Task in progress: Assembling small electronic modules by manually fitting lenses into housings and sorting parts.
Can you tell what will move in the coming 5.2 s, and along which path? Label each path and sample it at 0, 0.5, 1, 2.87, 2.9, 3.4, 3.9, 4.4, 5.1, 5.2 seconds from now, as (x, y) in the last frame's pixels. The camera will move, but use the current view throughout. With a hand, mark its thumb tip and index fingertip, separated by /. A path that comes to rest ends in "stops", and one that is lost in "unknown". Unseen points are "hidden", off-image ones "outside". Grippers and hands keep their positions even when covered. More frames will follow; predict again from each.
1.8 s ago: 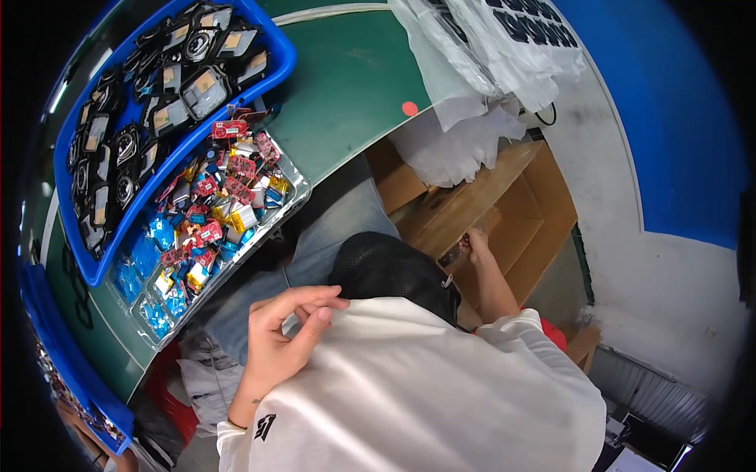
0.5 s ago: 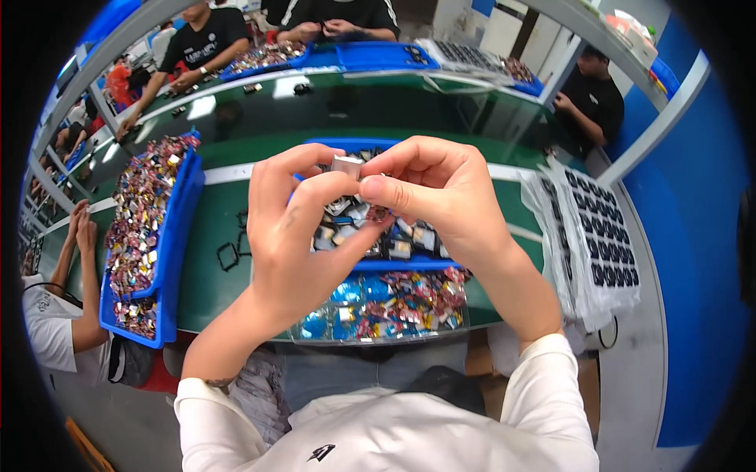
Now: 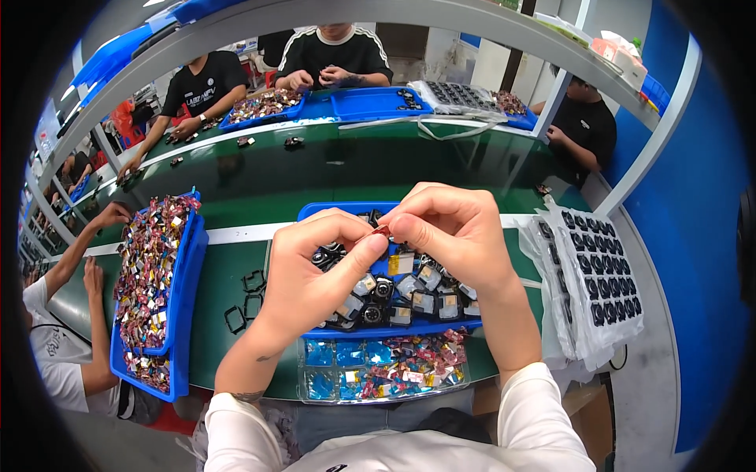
red circuit board with battery: (384, 234) (362, 216) (356, 238) (358, 255) (357, 255) (339, 227) (335, 227) (347, 237) (353, 237) (359, 237)
left hand: (380, 244)/(377, 244) (352, 207)/(360, 188) (374, 248)/(372, 242) (365, 241)/(360, 239) (365, 241)/(361, 239) (337, 210)/(336, 211) (334, 206)/(333, 208) (345, 214)/(346, 215) (353, 214)/(354, 217) (358, 214)/(359, 217)
right hand: (397, 221)/(386, 218) (364, 254)/(377, 242) (395, 235)/(393, 229) (370, 238)/(378, 232) (370, 239)/(378, 233) (388, 204)/(390, 198) (377, 247)/(370, 238) (368, 214)/(368, 192) (365, 218)/(367, 202) (369, 213)/(370, 202)

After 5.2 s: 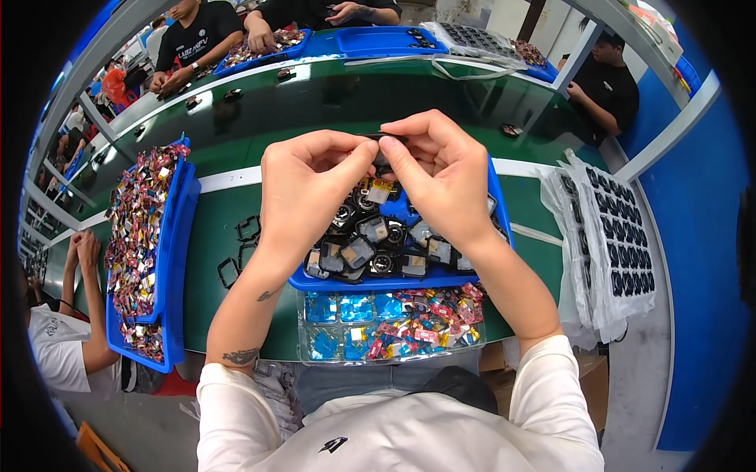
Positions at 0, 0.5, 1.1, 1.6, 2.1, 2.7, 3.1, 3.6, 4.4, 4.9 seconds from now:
red circuit board with battery: (371, 172) (391, 135) (391, 138) (370, 128) (270, 150) stops
black watch housing: (383, 153) (407, 129) (407, 138) (374, 128) (270, 151) stops
red circuit board with battery: hidden hidden hidden hidden hidden (413, 316) (409, 254) (421, 193) (412, 160) (359, 168)
left hand: (370, 146)/(370, 149) (375, 154)/(374, 151) (375, 148)/(377, 151) (358, 130)/(357, 128) (245, 138)/(239, 141) (407, 321)/(404, 311) (395, 240)/(385, 238) (411, 204)/(397, 164) (382, 179)/(380, 168) (384, 161)/(377, 156)
right hand: (383, 145)/(385, 132) (407, 123)/(405, 104) (399, 134)/(402, 117) (397, 132)/(405, 113) (419, 118)/(424, 122) (419, 134)/(421, 129) (435, 266)/(432, 237) (409, 171)/(404, 164) (425, 127)/(427, 141) (411, 149)/(403, 132)

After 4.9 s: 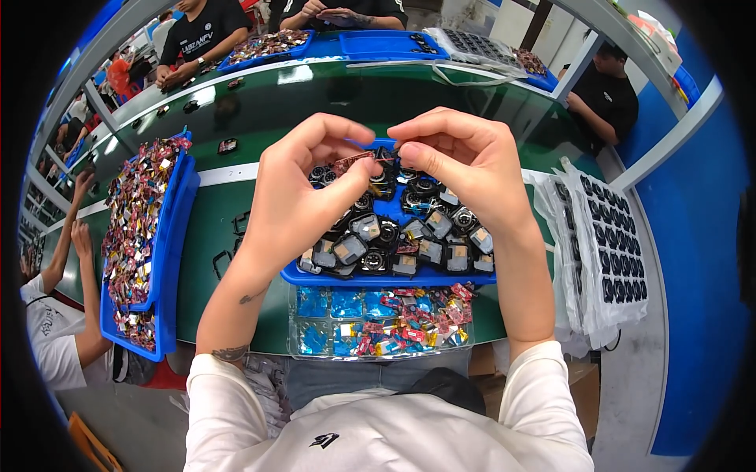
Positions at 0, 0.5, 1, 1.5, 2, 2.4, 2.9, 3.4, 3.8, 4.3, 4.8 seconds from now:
red circuit board with battery: (352, 164) (337, 169) (315, 159) (323, 165) (331, 158) (370, 143) (380, 147) (303, 108) (270, 136) (258, 141) (258, 141)
black watch housing: hidden hidden hidden (366, 166) (371, 159) (387, 147) (393, 144) (300, 108) (269, 137) (258, 142) (258, 142)
black housing with fitted red board: (398, 124) (398, 124) (398, 124) (398, 124) (398, 124) (398, 124) (398, 124) (398, 124) (398, 124) (377, 122) (407, 129)
left hand: (376, 158)/(370, 154) (379, 173)/(377, 171) (362, 154)/(359, 159) (358, 158)/(351, 159) (357, 151)/(351, 145) (358, 157)/(349, 153) (369, 150)/(361, 143) (292, 106)/(289, 115) (264, 126)/(250, 131) (366, 117)/(344, 110) (405, 130)/(392, 116)
right hand: (403, 147)/(396, 131) (398, 162)/(408, 149) (383, 206)/(376, 191) (376, 166)/(366, 147) (372, 156)/(369, 139) (385, 139)/(381, 119) (387, 142)/(386, 123) (413, 125)/(412, 98) (419, 124)/(420, 108) (451, 103)/(459, 133) (487, 95)/(486, 116)

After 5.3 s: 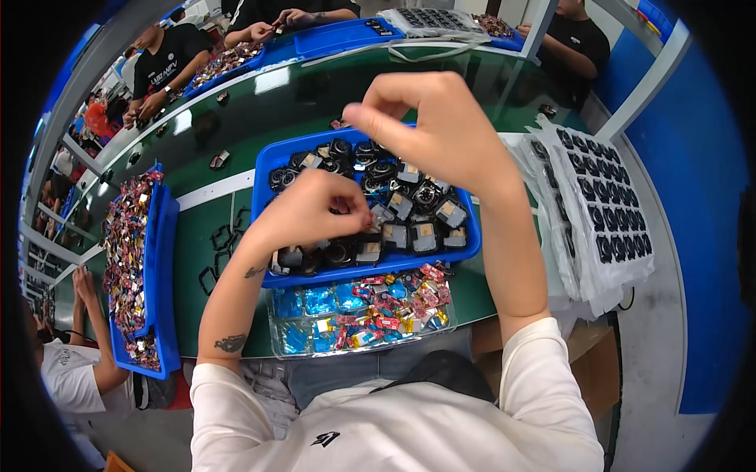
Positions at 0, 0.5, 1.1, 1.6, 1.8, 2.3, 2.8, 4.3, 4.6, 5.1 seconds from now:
red circuit board with battery: (370, 221) (305, 159) (298, 151) (285, 155) (275, 158) (261, 166) (261, 165) (264, 163) (302, 156) (302, 136)
black watch housing: hidden hidden hidden hidden hidden hidden hidden (303, 143) (312, 135) (318, 129)
left hand: (366, 223)/(360, 216) (294, 152)/(298, 145) (285, 177)/(270, 174) (288, 159)/(270, 163) (306, 170)/(304, 160) (301, 171)/(301, 170) (293, 169)/(289, 173) (288, 145)/(287, 143) (297, 147)/(295, 141) (299, 145)/(299, 144)
right hand: (354, 118)/(378, 120) (324, 174)/(327, 155) (318, 152)/(328, 142) (322, 139)/(316, 131) (326, 139)/(325, 137) (312, 140)/(324, 152) (361, 219)/(367, 190) (298, 151)/(294, 128) (317, 127)/(311, 117) (316, 128)/(316, 113)

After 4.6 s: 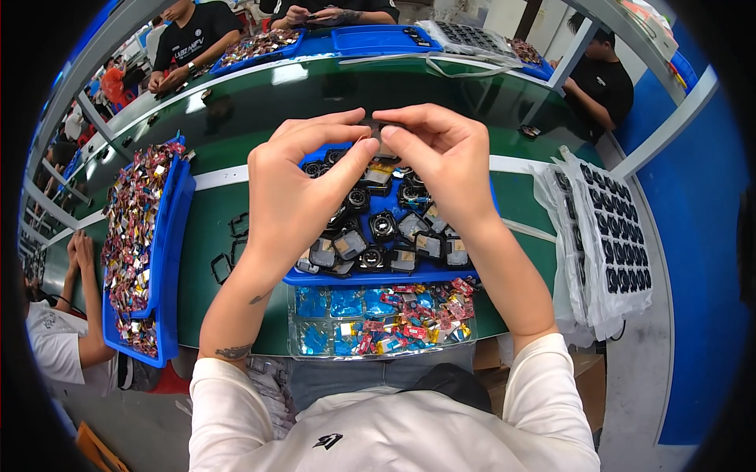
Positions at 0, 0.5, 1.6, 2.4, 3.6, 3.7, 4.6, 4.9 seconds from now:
red circuit board with battery: (371, 156) (377, 135) (393, 126) (382, 127) stops
red circuit board with battery: hidden hidden hidden hidden (392, 142) (390, 141) (343, 159) (339, 159)
left hand: (366, 145)/(361, 139) (369, 143)/(366, 143) (390, 117)/(373, 113) (372, 299)/(388, 286) (375, 156)/(361, 153) (374, 155)/(360, 152) (373, 162)/(375, 159) (374, 162)/(372, 166)
right hand: (387, 130)/(380, 118) (389, 130)/(388, 115) (520, 84)/(517, 64) (475, 83)/(463, 87) (393, 169)/(387, 135) (389, 172)/(383, 140) (412, 156)/(407, 155) (391, 156)/(398, 153)

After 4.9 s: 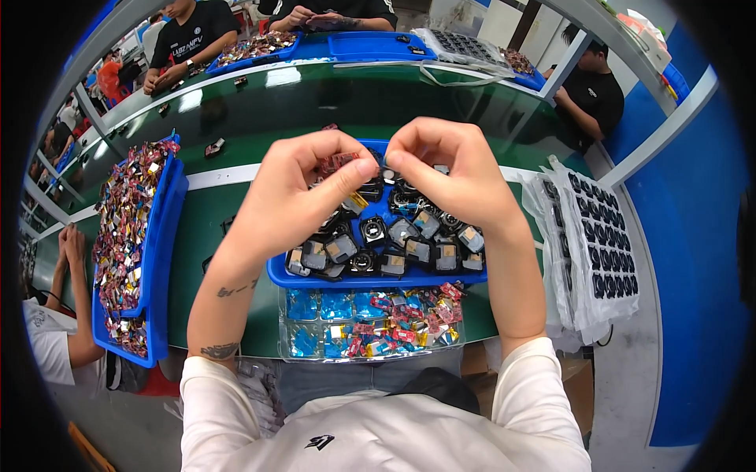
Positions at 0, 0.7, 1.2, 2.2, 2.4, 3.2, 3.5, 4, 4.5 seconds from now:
red circuit board with battery: (337, 164) (285, 137) (313, 156) (339, 156) (353, 140) (369, 139) (394, 146) (516, 148) hidden
black watch housing: hidden hidden (363, 159) (376, 158) (385, 142) (382, 141) (399, 145) (516, 151) hidden
left hand: (371, 168)/(368, 172) (323, 136)/(324, 138) (341, 152)/(340, 152) (358, 154)/(353, 144) (355, 146)/(350, 140) (376, 150)/(362, 140) (370, 158)/(363, 147) (357, 143)/(352, 135) (354, 134)/(331, 173)
right hand: (387, 163)/(393, 160) (384, 241)/(361, 221) (369, 157)/(353, 133) (378, 146)/(366, 128) (394, 134)/(388, 113) (387, 148)/(391, 131) (416, 133)/(418, 127) (515, 142)/(520, 153) (478, 158)/(479, 161)

